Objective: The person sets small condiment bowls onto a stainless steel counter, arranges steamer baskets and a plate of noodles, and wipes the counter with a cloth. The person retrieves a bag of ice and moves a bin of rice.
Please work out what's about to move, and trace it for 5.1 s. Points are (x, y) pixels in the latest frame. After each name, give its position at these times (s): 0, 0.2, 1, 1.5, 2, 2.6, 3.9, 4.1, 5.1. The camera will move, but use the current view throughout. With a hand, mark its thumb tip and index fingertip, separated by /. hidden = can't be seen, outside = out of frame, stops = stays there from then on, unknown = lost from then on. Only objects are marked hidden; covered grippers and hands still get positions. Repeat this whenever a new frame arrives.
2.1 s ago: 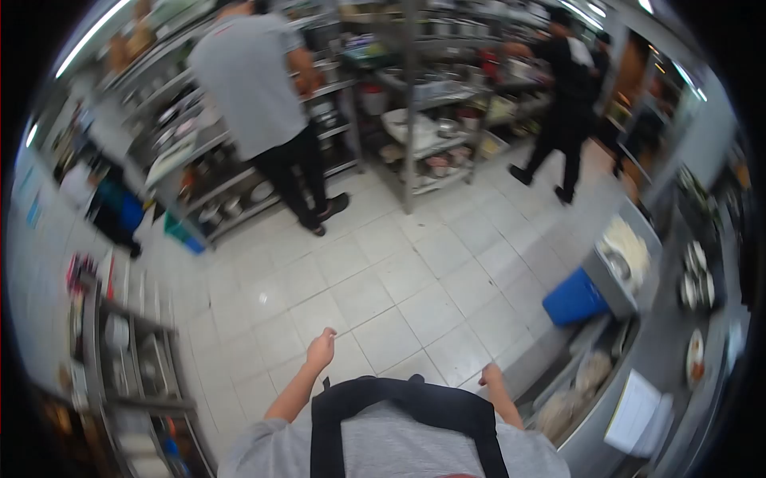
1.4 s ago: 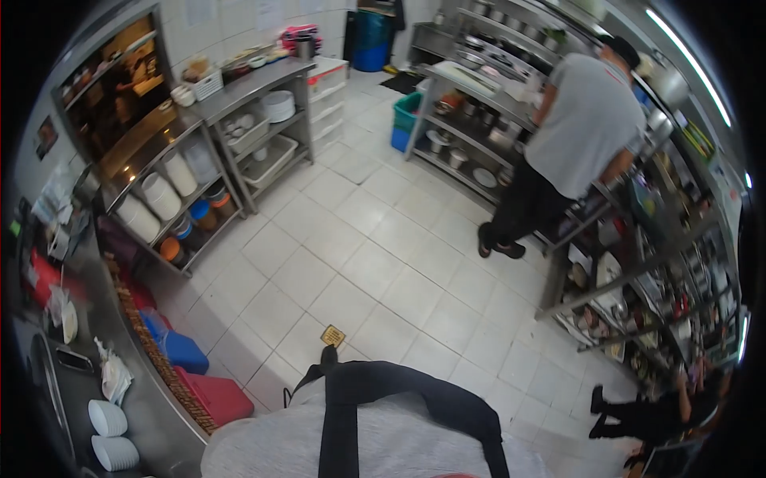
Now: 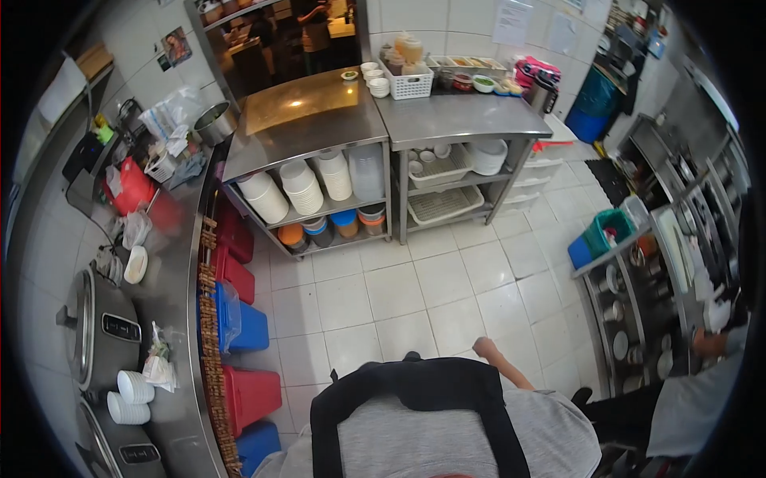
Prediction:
left hand: (334, 350)/(330, 359) (333, 356)/(331, 366) (306, 259)/(305, 264) (323, 269)/(322, 272) (386, 108)/(387, 106) (414, 189)/(418, 191) (419, 167)/(409, 161) (433, 180)/(430, 172) (440, 181)/(439, 173)
right hand: (472, 345)/(475, 344) (469, 342)/(472, 345) (409, 247)/(415, 249) (430, 203)/(431, 206) (442, 164)/(444, 165) (434, 175)/(441, 177) (462, 176)/(480, 169) (447, 166)/(450, 161) (462, 156)/(460, 155)

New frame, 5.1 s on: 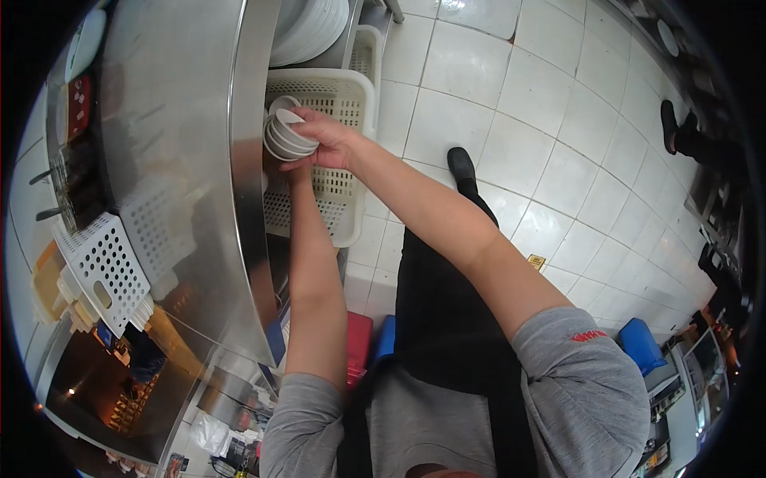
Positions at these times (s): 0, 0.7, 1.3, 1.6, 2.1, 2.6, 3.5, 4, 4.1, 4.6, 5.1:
stack of small white condiment bowls: (291, 131) (487, 278) (178, 341) (179, 355) (106, 344) (98, 317) hidden hidden hidden hidden hidden
short stack of small white bowls: hidden (313, 383) (124, 320) stops
left hand: (313, 131)/(293, 123) (328, 402)/(285, 387) (130, 326)/(102, 327) (194, 363)/(151, 355) (110, 335)/(93, 335) (102, 308)/(87, 303) (119, 381)/(113, 366) (349, 204)/(326, 177) (323, 165)/(294, 155) (287, 142)/(257, 152) (299, 136)/(264, 144)
right hand: (283, 125)/(275, 112) (454, 279)/(442, 235) (171, 333)/(162, 316) (169, 334)/(164, 314) (176, 340)/(171, 330) (180, 339)/(172, 331) (195, 283)/(179, 251) (419, 226)/(418, 210) (441, 227)/(439, 213) (489, 205)/(490, 195) (465, 198)/(465, 187)

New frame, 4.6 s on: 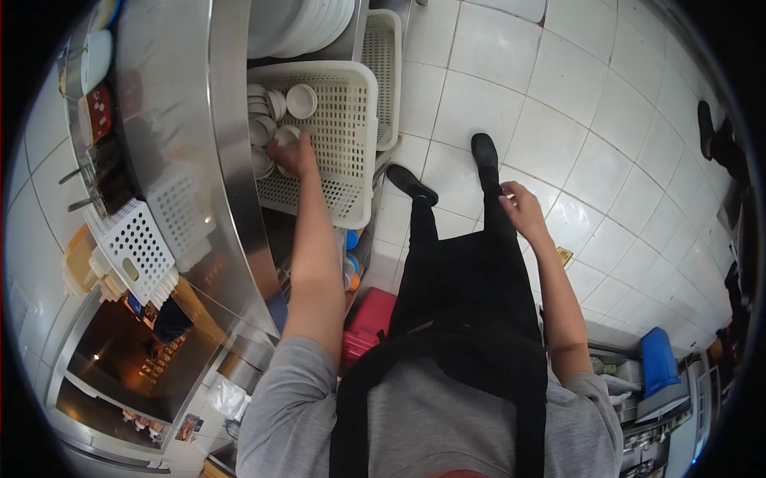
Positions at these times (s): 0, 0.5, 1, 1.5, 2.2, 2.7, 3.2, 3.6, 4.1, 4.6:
stack of small white sauce cups: (286, 137) (295, 137) (311, 112) (249, 319) (210, 302) (210, 306) (117, 274) (115, 269) (121, 267) (126, 271)
left hand: (304, 128)/(276, 137) (311, 123)/(280, 131) (322, 107)/(283, 110) (248, 361)/(198, 348) (210, 330)/(183, 328) (214, 335)/(185, 328) (184, 336)/(172, 326) (125, 297)/(128, 274) (129, 288)/(132, 273) (138, 310)/(139, 288)
right hand: (502, 195)/(504, 184) (474, 187)/(476, 175) (453, 171)/(453, 156) (273, 325)/(266, 307) (208, 337)/(188, 336) (206, 344)/(189, 342) (128, 311)/(108, 308) (122, 313)/(104, 300) (129, 311)/(110, 298) (159, 318)/(135, 320)

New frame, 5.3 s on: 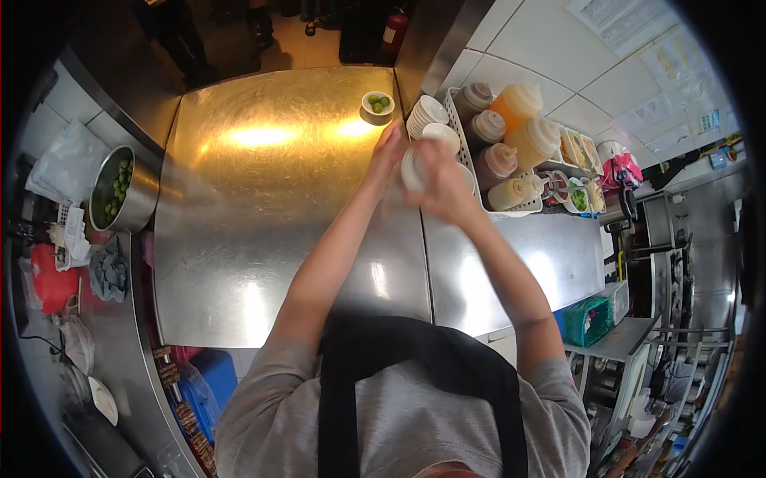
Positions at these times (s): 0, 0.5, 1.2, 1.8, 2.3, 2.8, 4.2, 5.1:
small white condiment bowl: (415, 170) (453, 182) stops
small white condiment bowls: hidden hidden hidden hidden hidden hidden (450, 110) (465, 238)
left hand: (396, 123)/(399, 116) (441, 107)/(425, 87) (445, 109)/(446, 94) (436, 101)/(436, 89) (410, 85)/(406, 83) (413, 86)/(421, 93) (453, 120)/(433, 87) (454, 256)/(452, 226)
right hand: (411, 188)/(411, 145) (470, 144)/(478, 133) (479, 205)/(490, 206) (481, 206)/(491, 208) (497, 218)/(517, 208) (539, 243)/(544, 235) (484, 294)/(491, 283) (485, 253)/(489, 242)

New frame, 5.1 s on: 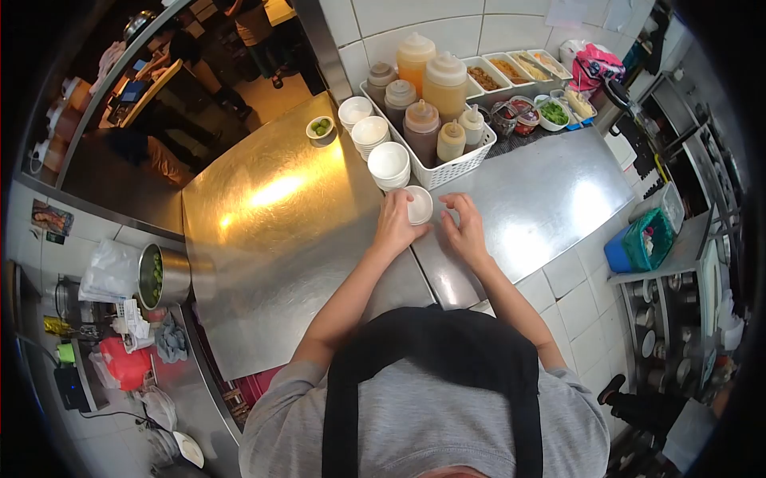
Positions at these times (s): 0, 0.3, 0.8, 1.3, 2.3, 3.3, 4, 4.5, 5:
small white condiment bowl: (388, 161) (389, 161) (374, 151) (348, 175) (413, 200) (413, 200) (418, 197) (411, 196) (411, 196)
left hand: (425, 226)/(408, 199) (404, 182)/(376, 138) (396, 163)/(369, 130) (359, 167)/(337, 155) (386, 196)/(373, 187) (390, 143)/(372, 108) (421, 215)/(422, 172) (375, 153)/(357, 145) (336, 102)/(353, 102)
right hand: (446, 210)/(444, 198) (426, 236)/(432, 215) (426, 233)/(436, 210) (428, 232)/(436, 208) (428, 237)/(434, 214) (419, 240)/(415, 218) (420, 241)/(421, 222) (410, 225)/(431, 186) (417, 233)/(440, 195)

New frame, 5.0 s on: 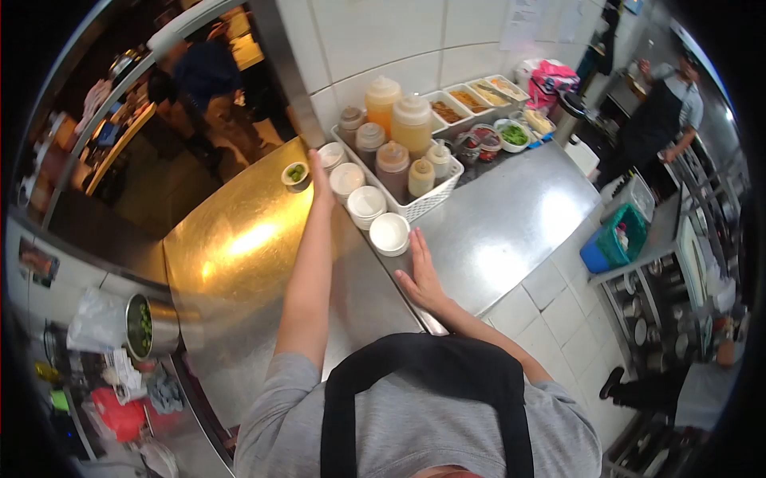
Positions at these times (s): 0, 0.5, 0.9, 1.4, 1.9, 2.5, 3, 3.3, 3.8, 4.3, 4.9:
cream perforated plastic dish basket: hidden (505, 307) (505, 307) (493, 303) (490, 290) hidden hidden hidden hidden hidden hidden
large round white plate: hidden hidden hidden hidden hidden hidden hidden (562, 292) (490, 251) (474, 244) (474, 244)
white-capped squeeze bottle of dark sauce: (439, 160) (439, 160) (439, 160) (439, 160) (439, 160) (439, 160) (439, 160) (439, 160) (439, 160) (439, 160) (532, 156)
left hand: (309, 148)/(325, 146) (298, 171)/(297, 168) (310, 255)/(312, 245) (336, 314)/(339, 307) (440, 334)/(439, 324) (456, 381)/(451, 373) (471, 373)/(466, 362) (471, 366)/(467, 355) (485, 340)/(478, 321) (408, 388)/(390, 379) (421, 312)/(414, 295)
right hand: (398, 267)/(416, 229) (440, 271)/(452, 245) (497, 314)/(494, 319) (485, 303)/(487, 305) (472, 299)/(468, 295) (522, 215)/(529, 207) (537, 219)/(542, 211) (579, 286)/(575, 272) (512, 237)/(508, 211) (465, 180)/(470, 154) (540, 143)/(540, 131)

